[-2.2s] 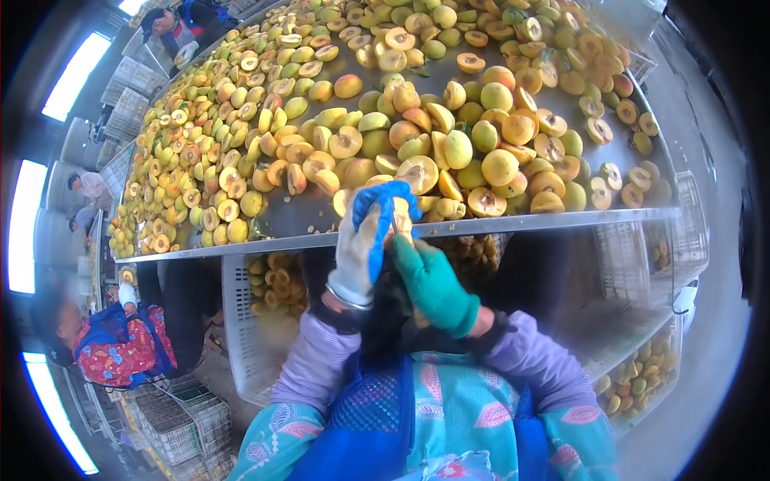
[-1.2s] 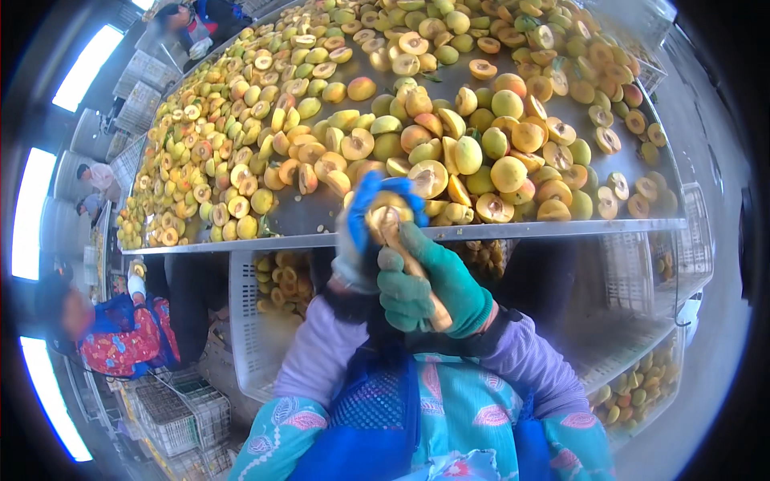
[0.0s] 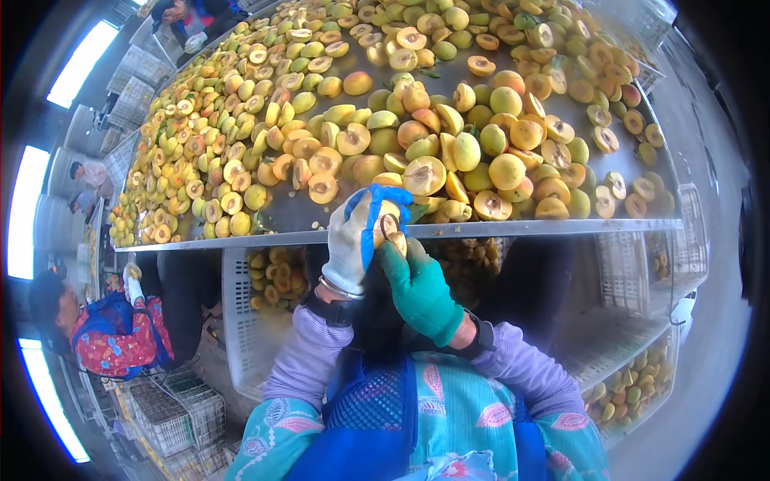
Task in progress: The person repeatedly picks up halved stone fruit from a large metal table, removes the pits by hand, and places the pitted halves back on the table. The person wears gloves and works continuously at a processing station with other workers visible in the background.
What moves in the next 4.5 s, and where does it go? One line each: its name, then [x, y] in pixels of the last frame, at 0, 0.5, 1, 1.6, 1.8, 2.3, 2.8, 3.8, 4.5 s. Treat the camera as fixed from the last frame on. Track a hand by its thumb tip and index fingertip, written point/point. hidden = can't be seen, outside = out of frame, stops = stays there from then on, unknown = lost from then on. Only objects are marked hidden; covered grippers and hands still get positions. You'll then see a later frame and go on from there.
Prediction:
wooden-handled pitting knife: [402, 255] [403, 249] [412, 275] [440, 288] [425, 299] [390, 249] [394, 249] [401, 241] [417, 262]
yellow peach half: [386, 224] [395, 216] [405, 211] [297, 255] hidden hidden hidden hidden hidden
yellow peach half: [322, 188] [322, 188] [322, 188] [322, 188] [327, 188] [373, 226] [380, 221] [408, 200] [437, 191]
left hand: [390, 206]/[401, 198] [388, 196]/[405, 197] [402, 190]/[416, 200] [305, 233]/[305, 231] [331, 176]/[309, 167] [362, 199]/[387, 201] [366, 190]/[391, 194] [391, 191]/[403, 184] [437, 192]/[440, 203]
right hand: [384, 250]/[389, 253] [386, 246]/[383, 250] [403, 227]/[390, 262] [434, 251]/[426, 283] [410, 266]/[406, 286] [374, 247]/[387, 247] [380, 249]/[380, 250] [384, 239]/[380, 247] [414, 210]/[403, 253]

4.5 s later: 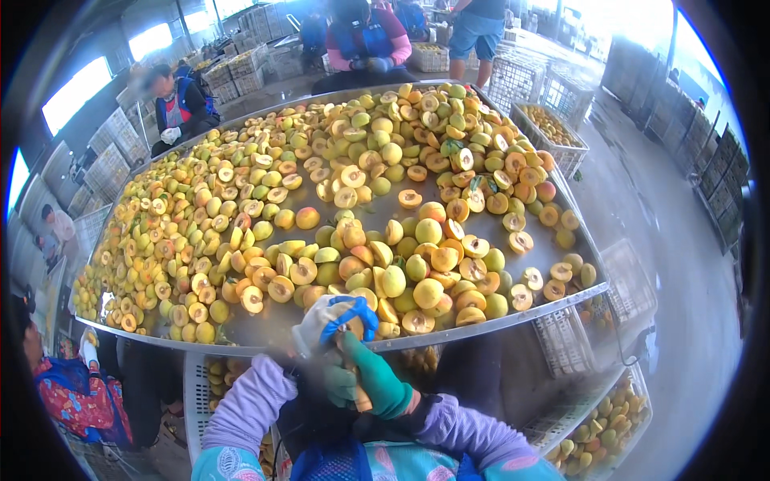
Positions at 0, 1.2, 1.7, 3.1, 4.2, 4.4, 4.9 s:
wooden-handled pitting knife: [353, 370] [337, 356] [335, 358] [351, 374] [354, 380] [348, 380] [370, 391]
yellow peach half: hidden [314, 337] [325, 334] [346, 326] [344, 336] [339, 337] hidden
left hand: [363, 318]/[368, 325] [308, 322]/[321, 315] [321, 319]/[330, 321] [350, 313]/[357, 312] [328, 312]/[355, 320] [337, 324]/[349, 325] [315, 307]/[332, 282]
right hand: [348, 332]/[341, 364] [322, 361]/[337, 361] [320, 361]/[330, 362] [340, 334]/[335, 365] [352, 348]/[347, 375] [345, 350]/[350, 377] [353, 372]/[354, 391]

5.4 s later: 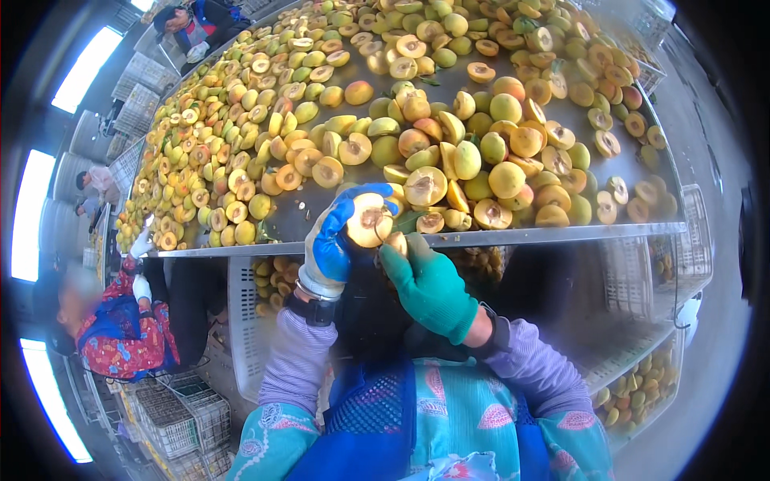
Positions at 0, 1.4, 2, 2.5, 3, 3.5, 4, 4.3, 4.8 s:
wooden-handled pitting knife: [398, 251] [409, 251] [410, 249] [408, 252] [405, 245] [405, 245] [414, 272] [414, 277] [411, 286]
orange-yellow peach half: [368, 220] [406, 220] [407, 223] [404, 227] [401, 219] [400, 218] [413, 216] [415, 223] [407, 225]
left hand: [341, 197]/[378, 183] [401, 189]/[416, 202] [404, 196]/[413, 202] [402, 205]/[412, 208] [396, 199]/[408, 192] [398, 203]/[411, 199] [425, 198]/[433, 212] [395, 182]/[432, 207] [389, 194]/[421, 207]
right hand: [386, 253]/[398, 251] [391, 252]/[394, 255] [397, 248]/[391, 266] [401, 242]/[390, 262] [391, 242]/[390, 247] [390, 245]/[390, 250] [422, 216]/[401, 256] [414, 228]/[398, 267] [414, 234]/[398, 278]

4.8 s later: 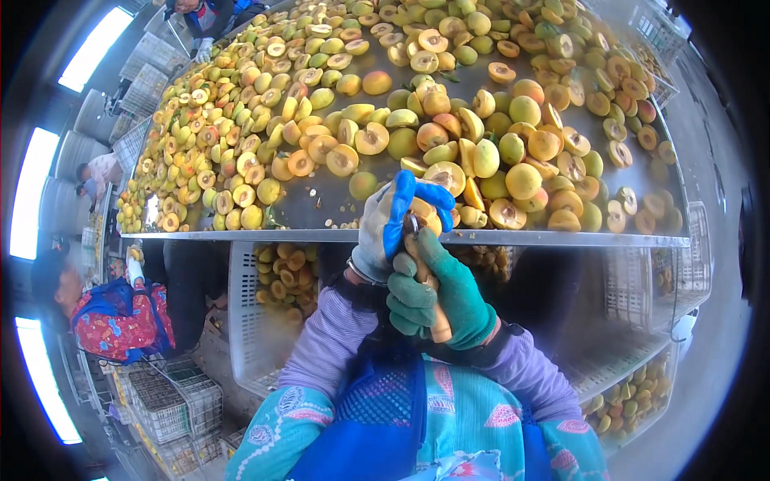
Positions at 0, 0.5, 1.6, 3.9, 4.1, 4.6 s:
wooden-handled pitting knife: [426, 279] [447, 296] [409, 248] [424, 276] [436, 266] [420, 303]
orange-yellow peach half: [422, 218] [326, 259] hidden hidden hidden hidden
greenish peach half: [363, 185] [363, 185] [402, 220] [429, 214] [428, 214] hidden
left hand: [408, 185]/[438, 200] [352, 247]/[343, 231] [409, 212]/[409, 197] [447, 214]/[453, 206] [428, 192]/[443, 195] [350, 161]/[335, 147]
right hand: [431, 227]/[414, 271] [442, 257]/[434, 291] [394, 246]/[403, 253] [430, 222]/[407, 256] [436, 219]/[427, 256] [407, 269]/[398, 298]

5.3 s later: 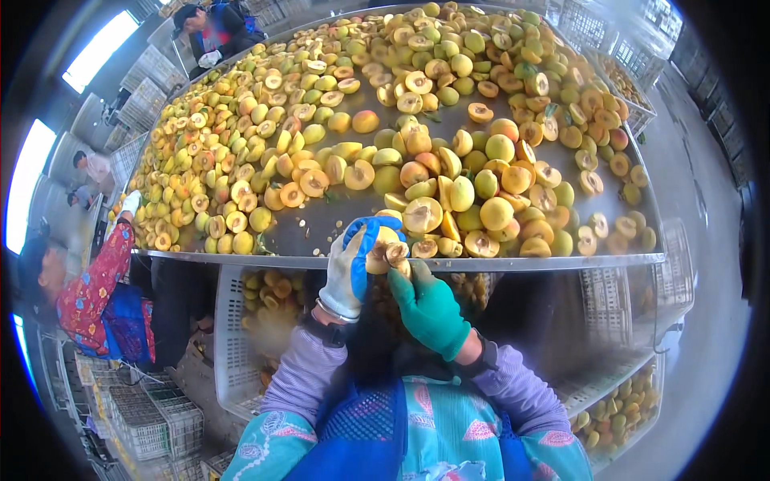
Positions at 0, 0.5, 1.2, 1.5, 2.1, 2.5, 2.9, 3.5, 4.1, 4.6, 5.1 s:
wooden-handled pitting knife: [403, 269] [402, 270] [394, 296] [404, 294] [419, 296] [403, 316] [405, 314] [363, 264] [381, 273] [401, 302] [408, 298]
yellow peach half: [381, 249] [391, 248] [390, 248] [403, 248] [420, 241] [404, 256] [317, 291] hidden hidden hidden hidden
yellow peach half: [314, 182] [314, 182] [314, 182] [314, 182] [314, 182] [314, 182] [314, 182] [332, 237] [371, 250] [390, 245] [405, 239]
left hand: [386, 238]/[390, 230] [399, 246]/[391, 226] [386, 231]/[392, 228] [413, 231]/[415, 233] [428, 220]/[435, 235] [401, 229]/[423, 243] [324, 272]/[330, 273] [340, 236]/[341, 224] [367, 232]/[379, 231] [385, 228]/[393, 232] [411, 231]/[412, 228]
right hand: [392, 276]/[400, 272] [392, 274]/[396, 280] [384, 266]/[372, 286] [405, 256]/[390, 290] [412, 248]/[400, 284] [398, 268]/[388, 304] [398, 282]/[396, 316] [349, 270]/[366, 267] [366, 277]/[376, 279] [392, 266]/[378, 289] [401, 257]/[391, 292]

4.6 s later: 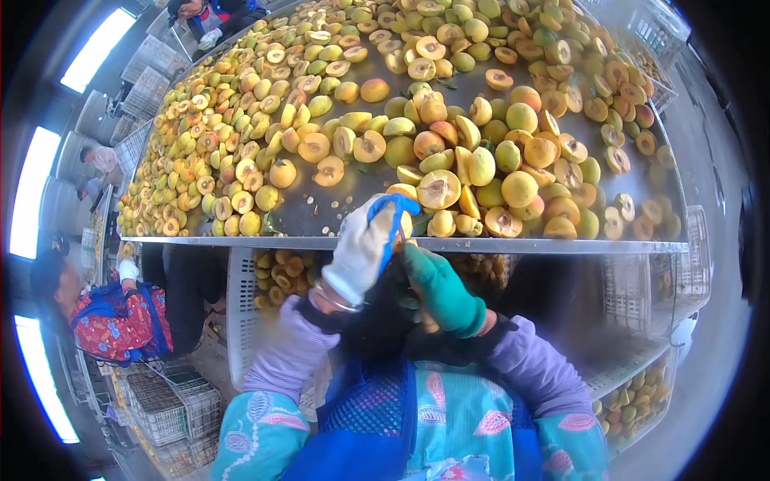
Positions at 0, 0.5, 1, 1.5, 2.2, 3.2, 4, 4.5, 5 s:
wooden-handled pitting knife: [415, 286] [423, 282] [413, 289] [432, 292] [429, 285] [405, 253] [417, 287] [418, 301] [402, 246]
yellow peach half: [403, 225] [419, 219] [410, 228] [424, 234] [401, 236] hidden hidden hidden hidden
yellow peach half: [328, 171] [328, 171] [328, 171] [328, 171] [328, 171] [396, 227] [404, 229] hidden hidden
yellow peach half: [368, 147] [368, 147] [368, 147] [368, 147] [368, 147] [368, 147] [368, 147] [370, 145] [386, 215]
left hand: [397, 205]/[407, 209] [426, 209]/[427, 205] [413, 194]/[423, 212] [428, 196]/[442, 229] [399, 218]/[417, 225] [405, 221]/[406, 198] [385, 186]/[420, 206] [368, 142]/[357, 119] [368, 186]/[399, 190]
right hand: [405, 248]/[390, 272] [415, 237]/[404, 276] [403, 251]/[392, 280] [431, 241]/[417, 278] [430, 240]/[426, 282] [388, 255]/[404, 259] [415, 238]/[413, 277] [406, 272]/[401, 299] [387, 246]/[401, 251]

